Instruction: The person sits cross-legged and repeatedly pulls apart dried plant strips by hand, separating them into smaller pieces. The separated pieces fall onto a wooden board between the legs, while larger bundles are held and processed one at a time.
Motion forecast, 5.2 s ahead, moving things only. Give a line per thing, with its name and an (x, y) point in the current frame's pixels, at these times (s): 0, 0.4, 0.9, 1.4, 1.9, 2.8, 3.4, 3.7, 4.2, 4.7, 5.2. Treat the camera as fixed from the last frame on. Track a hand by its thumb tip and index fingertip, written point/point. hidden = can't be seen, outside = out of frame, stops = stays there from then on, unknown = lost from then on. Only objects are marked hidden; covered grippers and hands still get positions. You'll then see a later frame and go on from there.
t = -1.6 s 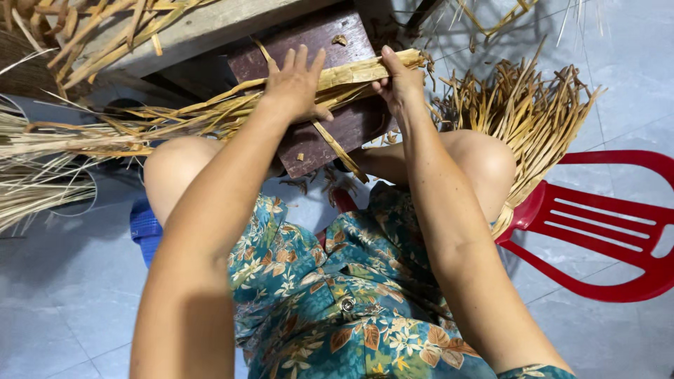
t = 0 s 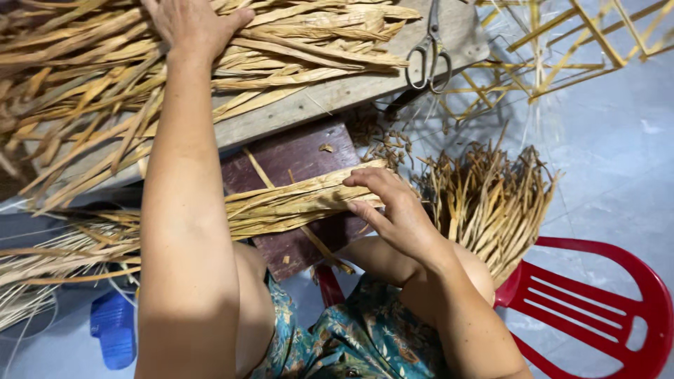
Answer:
bunch of dried plant strips: hidden hidden (107, 83) (345, 168) (369, 191) (366, 188) (353, 197) (356, 201) (353, 193) (349, 195) (353, 208)
right hand: (350, 206)/(349, 183) (347, 208)/(346, 183) (330, 158)/(324, 121) (360, 141)/(365, 104) (460, 193)/(465, 102) (408, 170)/(401, 149) (479, 196)/(439, 138) (486, 209)/(428, 151) (493, 222)/(490, 127) (452, 225)/(427, 147) (460, 241)/(416, 153)

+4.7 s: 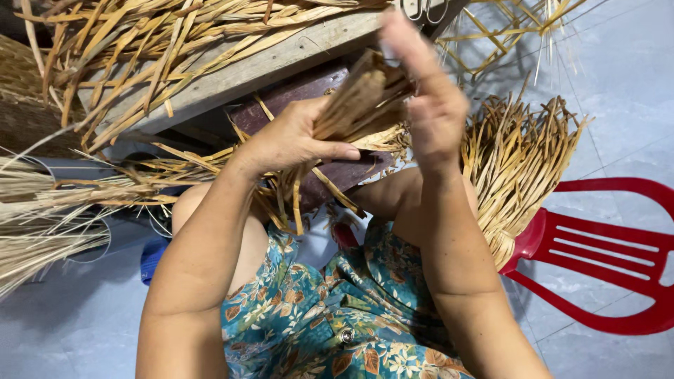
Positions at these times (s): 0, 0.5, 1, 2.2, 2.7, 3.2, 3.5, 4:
bunch of dried plant strips: (342, 114) (346, 124) (332, 108) (331, 108) (342, 126) (273, 89) (251, 145) (246, 147)
left hand: (354, 156)/(358, 118) (356, 164)/(364, 127) (343, 141)/(351, 112) (344, 139)/(341, 116) (351, 149)/(350, 118) (166, 131)/(162, 101) (237, 168)/(225, 115) (338, 154)/(331, 101)
right hand: (424, 101)/(401, 36) (427, 105)/(389, 39) (362, 111)/(390, 39) (377, 85)/(390, 72) (382, 64)/(400, 53) (484, 45)/(478, 39) (399, 70)/(398, 77) (354, 114)/(378, 72)

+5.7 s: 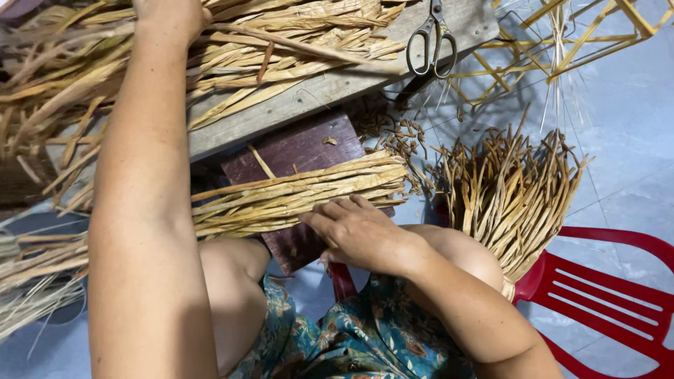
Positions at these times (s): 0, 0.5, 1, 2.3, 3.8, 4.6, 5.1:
bunch of dried plant strips: hidden hidden (366, 104) (291, 127) (298, 143) (299, 113) (231, 144)
right hand: (325, 261)/(305, 216) (304, 143)/(353, 57) (337, 88)/(331, 89) (416, 107)/(360, 82) (350, 142)/(348, 127) (320, 164)/(331, 131) (397, 147)/(400, 137)

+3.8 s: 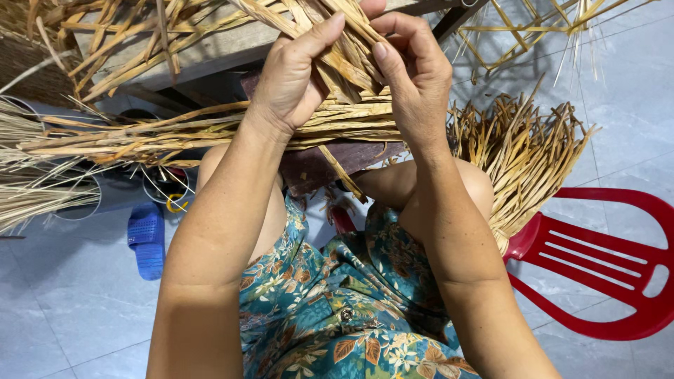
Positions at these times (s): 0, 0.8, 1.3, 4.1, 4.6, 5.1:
bunch of dried plant strips: (332, 37) (332, 18) (262, 54) hidden hidden hidden
left hand: (336, 18)/(368, 3) (357, 20)/(379, 6) (33, 23)/(64, 15) unknown
right hand: (378, 44)/(378, 28) (345, 78)/(358, 44) (416, 79)/(420, 68) (351, 144)/(343, 108) (349, 63)/outside (389, 9)/(367, 14)

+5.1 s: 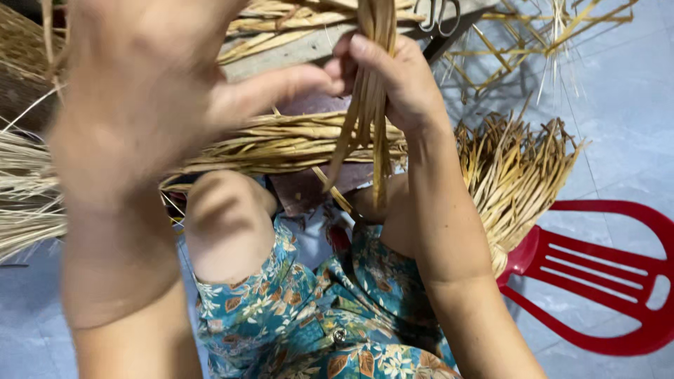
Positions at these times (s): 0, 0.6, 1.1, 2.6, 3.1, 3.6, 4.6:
bunch of dried plant strips: (374, 53) (371, 103) (323, 82) (372, 111) (350, 107) (324, 100) (295, 75)
left hand: (293, 72)/outside (358, 151)/(364, 146) (331, 82)/(342, 86) (365, 143)/(369, 140) (367, 120)/(368, 122) (344, 100)/(343, 107) (295, 61)/(320, 65)
right hand: (357, 39)/(339, 45) (407, 31)/(380, 44) (395, 54)/(395, 66) unknown

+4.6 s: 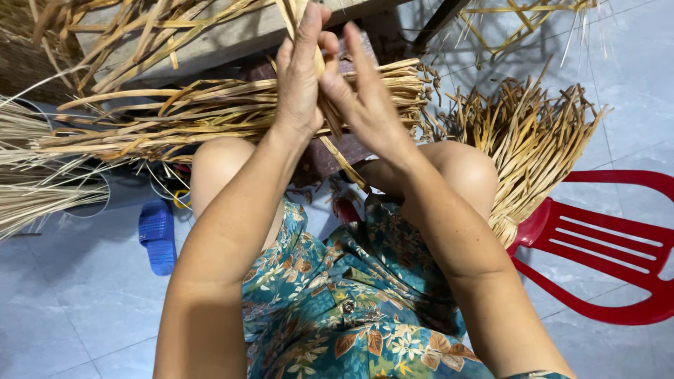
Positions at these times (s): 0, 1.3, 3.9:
bunch of dried plant strips: (303, 32) (260, 89) hidden
left hand: (304, 15)/(330, 20) (298, 74)/(263, 26) outside
right hand: (325, 75)/(353, 25) (389, 105)/(391, 67) (329, 25)/outside

